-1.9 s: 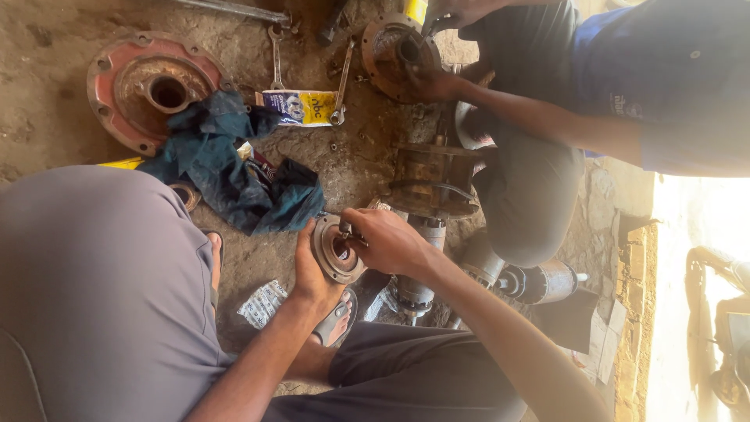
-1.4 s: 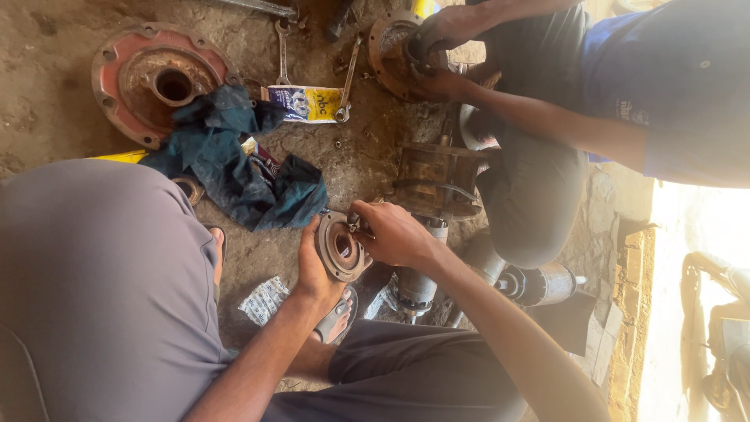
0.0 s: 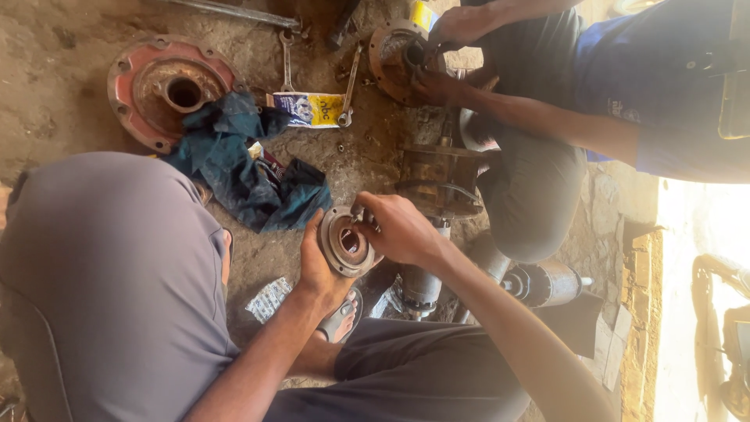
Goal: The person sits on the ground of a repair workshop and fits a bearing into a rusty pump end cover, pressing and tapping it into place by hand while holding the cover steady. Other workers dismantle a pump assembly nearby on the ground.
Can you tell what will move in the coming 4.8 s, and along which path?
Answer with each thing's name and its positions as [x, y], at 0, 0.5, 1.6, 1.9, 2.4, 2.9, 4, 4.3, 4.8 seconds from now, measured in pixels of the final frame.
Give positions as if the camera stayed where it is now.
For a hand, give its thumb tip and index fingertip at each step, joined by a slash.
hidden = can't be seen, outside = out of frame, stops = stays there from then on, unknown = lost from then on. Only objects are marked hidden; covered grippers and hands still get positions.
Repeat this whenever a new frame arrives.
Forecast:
small round rusty pump end cover: [347, 243] [341, 240] [365, 242] [364, 235] [352, 229] [355, 237] [349, 236] [351, 237] [357, 241]
small steel wrench: [363, 217] [352, 220] [385, 228] [372, 242] [386, 249] [395, 233] [356, 239] [359, 254] [370, 257]
left hand: [316, 216]/[356, 213] [313, 214]/[354, 210] [330, 207]/[384, 205] [327, 197]/[387, 194] [314, 189]/[378, 187] [318, 199]/[378, 199] [312, 211]/[364, 200] [313, 203]/[369, 199] [322, 204]/[372, 209]
right hand: [353, 228]/[358, 210] [343, 234]/[344, 216] [382, 234]/[383, 218] [372, 251]/[369, 238] [390, 261]/[391, 248] [401, 241]/[399, 230] [352, 250]/[356, 233] [359, 262]/[358, 245] [371, 264]/[362, 245]

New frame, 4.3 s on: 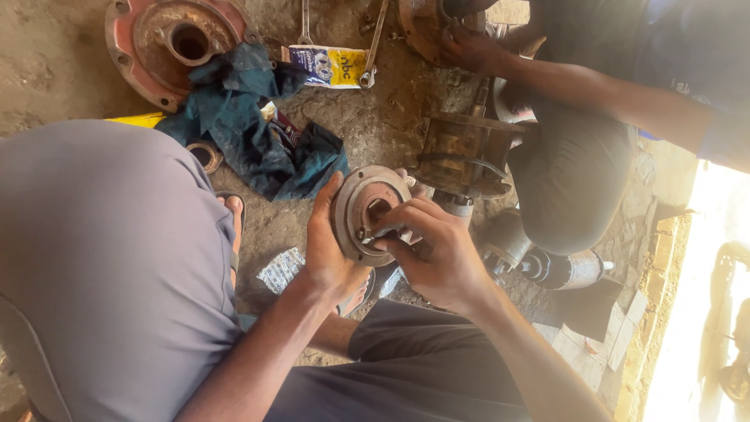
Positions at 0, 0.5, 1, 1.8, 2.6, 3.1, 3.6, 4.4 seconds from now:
small round rusty pump end cover: [371, 216] [378, 221] [381, 229] [372, 223] stops
small steel wrench: [381, 237] [393, 242] [393, 207] [387, 244] stops
left hand: [331, 176]/[394, 175] [341, 178]/[396, 186] [344, 190]/[393, 194] [336, 184]/[381, 196] stops
right hand: [380, 246]/[380, 228] [393, 249]/[385, 228] [398, 212]/[400, 193] [384, 249]/[381, 230] stops

